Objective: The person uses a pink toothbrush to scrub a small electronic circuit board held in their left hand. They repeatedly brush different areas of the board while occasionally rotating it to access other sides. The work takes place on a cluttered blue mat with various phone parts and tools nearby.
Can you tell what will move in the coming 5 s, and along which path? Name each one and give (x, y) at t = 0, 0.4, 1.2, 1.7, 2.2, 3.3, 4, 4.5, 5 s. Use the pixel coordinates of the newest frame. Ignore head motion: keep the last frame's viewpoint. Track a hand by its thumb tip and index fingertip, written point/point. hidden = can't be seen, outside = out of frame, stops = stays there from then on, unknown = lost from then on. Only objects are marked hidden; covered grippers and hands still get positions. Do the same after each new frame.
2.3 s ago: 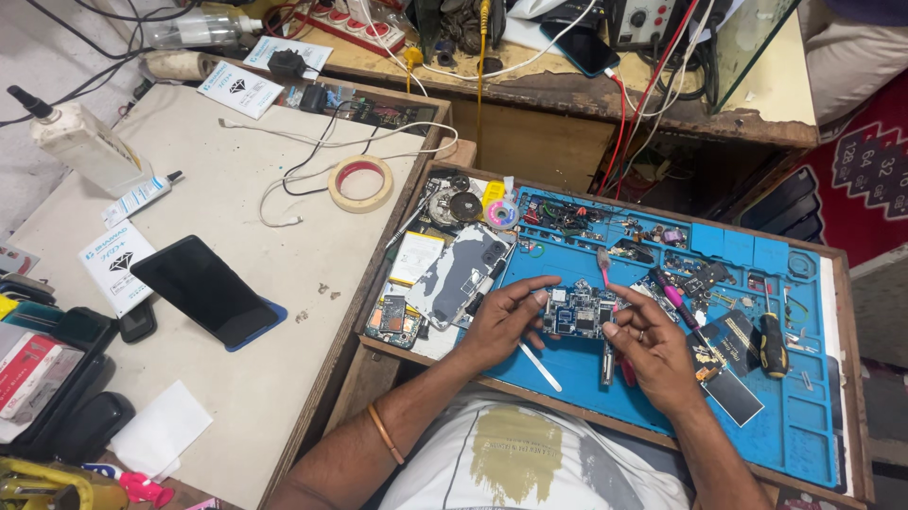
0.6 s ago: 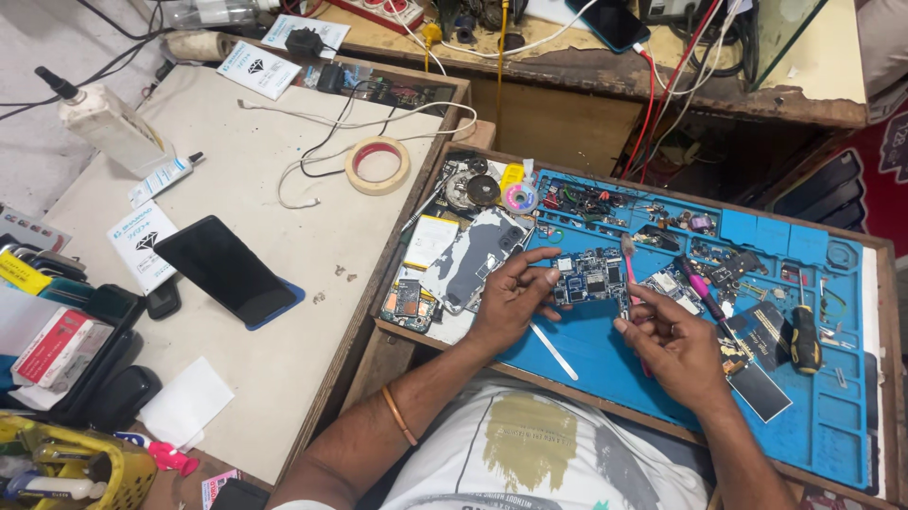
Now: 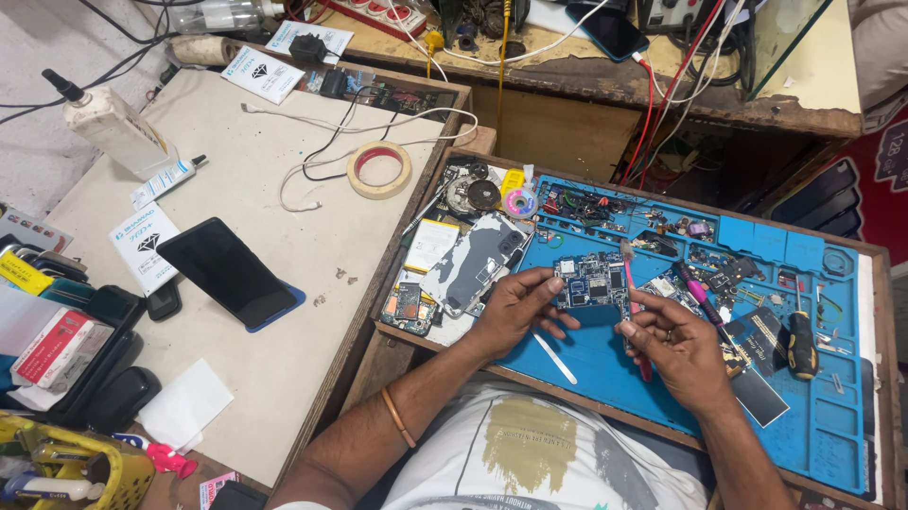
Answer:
small blue circuit board: (592, 282) (596, 279) (606, 309) (603, 306) (603, 306) (602, 317) (602, 323) (593, 291) (590, 284)
left hand: (557, 283)/(574, 278) (557, 283)/(567, 290) (571, 299)/(580, 299) (568, 294)/(580, 294) (567, 295)/(579, 297) (570, 299)/(578, 321) (574, 307)/(578, 324) (556, 280)/(569, 295) (554, 279)/(564, 292)
right hand: (630, 330)/(630, 294) (635, 329)/(636, 292) (628, 328)/(637, 287) (628, 329)/(636, 294) (629, 330)/(634, 305) (641, 317)/(644, 293) (630, 320)/(622, 321) (619, 331)/(611, 320) (615, 332)/(616, 313)

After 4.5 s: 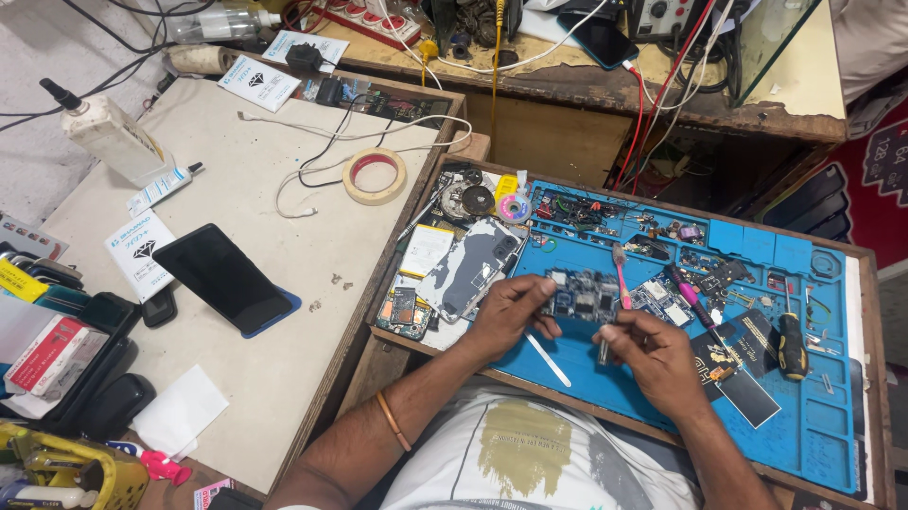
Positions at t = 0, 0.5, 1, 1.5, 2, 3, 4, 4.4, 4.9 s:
small blue circuit board: (585, 296) (582, 289) (588, 286) (583, 281) (573, 272) (569, 299) (571, 309) (547, 273) (535, 252)
pink toothbrush: (624, 292) (624, 292) (624, 292) (624, 292) (624, 292) (662, 278) (619, 308) stops
left hand: (548, 286)/(562, 300) (546, 285)/(557, 297) (552, 298)/(570, 294) (548, 289)/(556, 298) (535, 274)/(549, 282) (551, 293)/(556, 275) (560, 309)/(565, 289) (532, 276)/(530, 266) (515, 260)/(522, 250)
right hand: (611, 335)/(604, 324) (608, 336)/(608, 317) (623, 325)/(616, 306) (623, 326)/(614, 306) (617, 345)/(623, 321) (727, 329)/(699, 302) (651, 323)/(652, 320) (658, 322)/(656, 324) (650, 327)/(644, 310)

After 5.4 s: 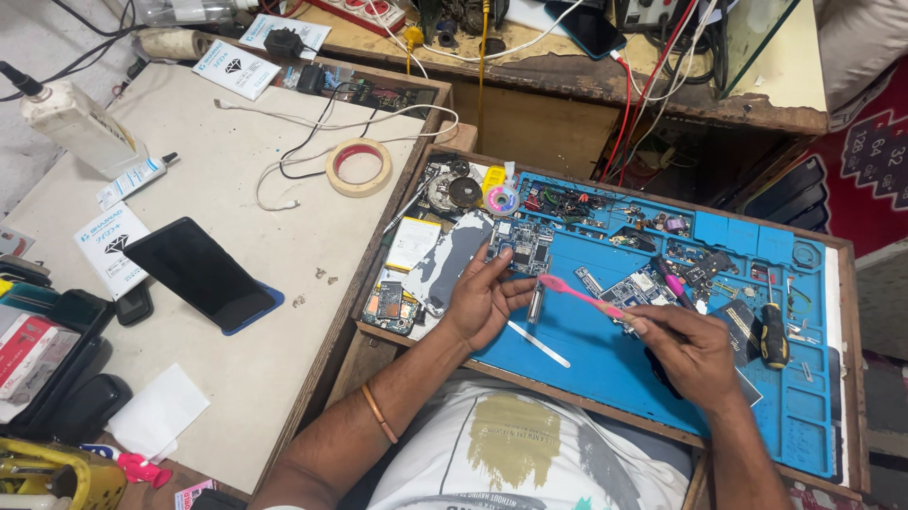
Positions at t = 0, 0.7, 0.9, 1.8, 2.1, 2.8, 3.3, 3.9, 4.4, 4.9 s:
small blue circuit board: (522, 248) (526, 255) (529, 259) (534, 256) (564, 290) (578, 285) (579, 286) (580, 283) (577, 286) (581, 291)
pink toothbrush: (602, 305) (593, 307) (587, 323) (618, 265) (594, 263) (599, 249) (591, 248) (591, 245) (583, 250) (593, 254)
left hand: (503, 254)/(514, 244) (509, 256)/(521, 247) (511, 257)/(521, 248) (524, 264)/(532, 255) (550, 295)/(553, 284) (538, 281)/(547, 289) (537, 278)/(551, 282) (540, 278)/(548, 285) stops
right hand: (637, 322)/(630, 306) (630, 327)/(628, 309) (622, 341)/(618, 324) (647, 308)/(648, 290) (609, 316)/(592, 308) (616, 310)/(602, 313) (622, 305)/(604, 312) (620, 305)/(602, 313) (616, 310)/(600, 321) (613, 312)/(603, 319)

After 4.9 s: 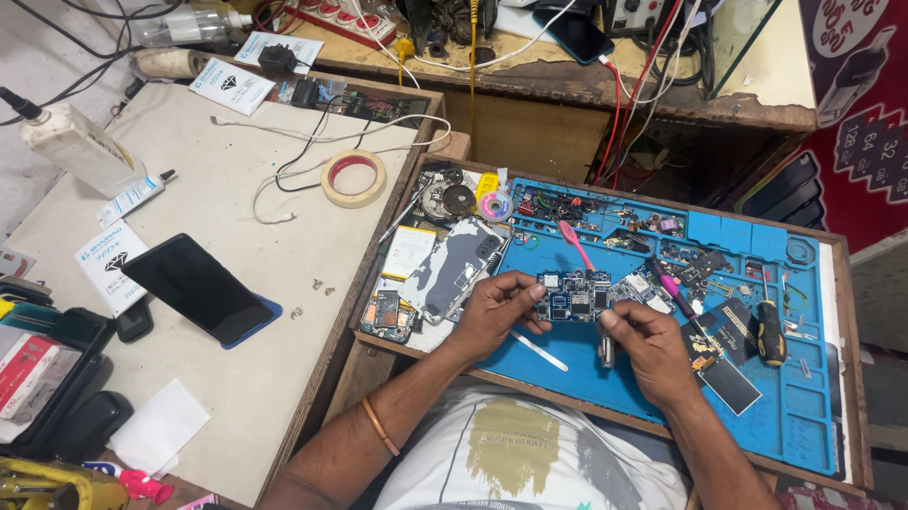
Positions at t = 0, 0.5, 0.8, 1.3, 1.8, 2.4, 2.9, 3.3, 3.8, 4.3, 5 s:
small blue circuit board: (575, 297) (574, 299) (574, 297) (567, 291) (571, 295) (569, 294) (559, 281) (560, 282) (564, 283) stops
pink toothbrush: (586, 261) (586, 261) (586, 259) (574, 257) (577, 262) (602, 265) (597, 275) (602, 275) (609, 272) stops
right hand: (607, 318)/(598, 325) (608, 317)/(597, 323) (612, 312)/(596, 322) (604, 323)/(592, 327) (610, 319)/(599, 337) (624, 311)/(605, 308) (601, 327)/(594, 313) (591, 332)/(591, 311) (599, 326)/(598, 306) stops

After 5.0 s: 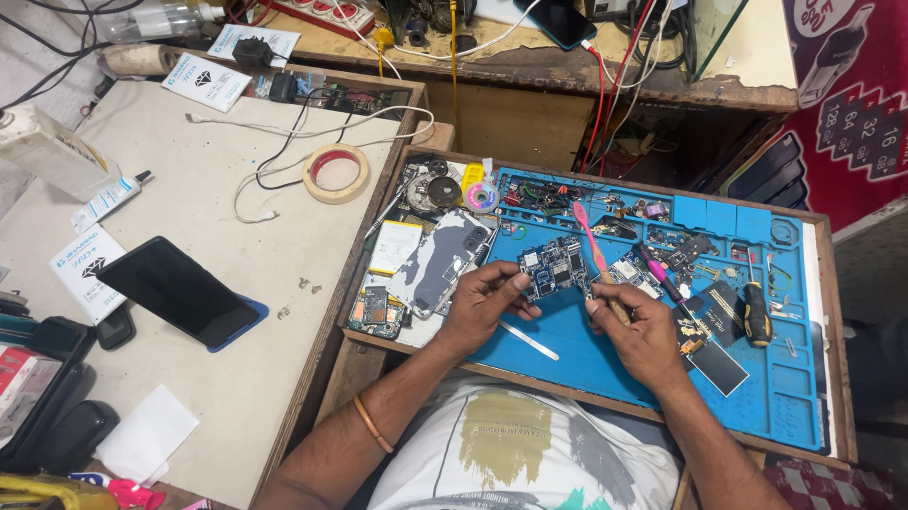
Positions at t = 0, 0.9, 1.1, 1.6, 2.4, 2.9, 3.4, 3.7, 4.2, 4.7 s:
small blue circuit board: (555, 268) (570, 298) (572, 299) (578, 307) (565, 294) (561, 294) (559, 268) (562, 266) (558, 266) (553, 263)
pink toothbrush: (597, 255) (599, 245) (601, 244) (600, 246) (622, 236) (595, 254) (554, 234) (566, 232) stops
left hand: (521, 279)/(530, 276) (532, 295)/(539, 301) (535, 299)/(541, 303) (541, 306)/(548, 307) (527, 290)/(533, 293) (526, 282)/(533, 290) (518, 266)/(524, 267) (520, 265)/(530, 257) (522, 269)/(526, 272) (518, 269)/(520, 272)
right hand: (592, 307)/(591, 291) (603, 298)/(597, 290) (603, 298)/(598, 292) (611, 291)/(600, 299) (601, 295)/(606, 276) (596, 300)/(598, 287) (586, 300)/(574, 312) (598, 292)/(581, 302) (589, 294)/(581, 306) (586, 298)/(586, 310)

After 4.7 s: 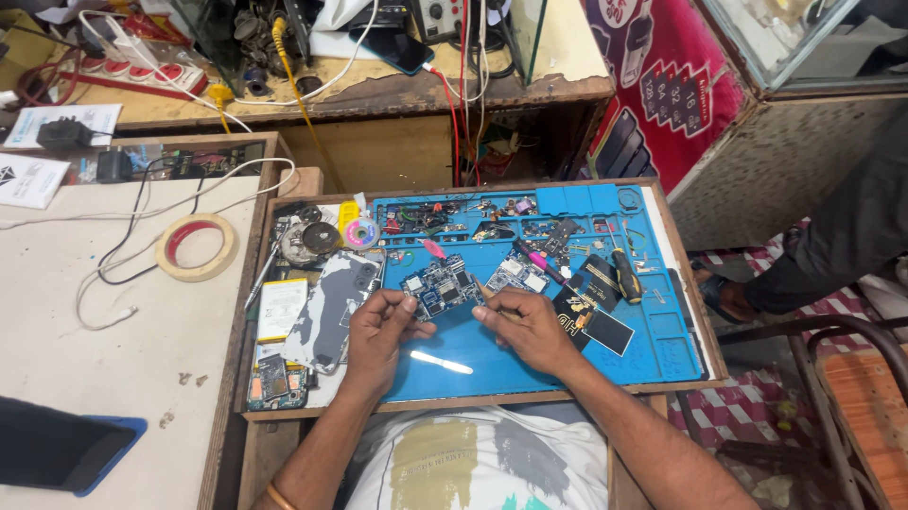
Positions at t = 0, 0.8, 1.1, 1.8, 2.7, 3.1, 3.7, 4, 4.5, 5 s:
small blue circuit board: (441, 288) (441, 290) (437, 291) (440, 290) (461, 328) (458, 329) (463, 328) (467, 325) (465, 328) (468, 339)
pink toothbrush: (441, 255) (441, 258) (471, 279) (474, 265) (463, 275) (463, 273) (465, 270) (468, 267) (469, 263) (463, 271)
left hand: (410, 302)/(413, 304) (409, 305)/(418, 317) (406, 305)/(416, 316) (407, 311)/(416, 311) (428, 330)/(431, 334) (420, 319)/(430, 320) (424, 324)/(436, 317) (426, 326)/(440, 322) (429, 329)/(439, 328) (432, 333)/(443, 331)

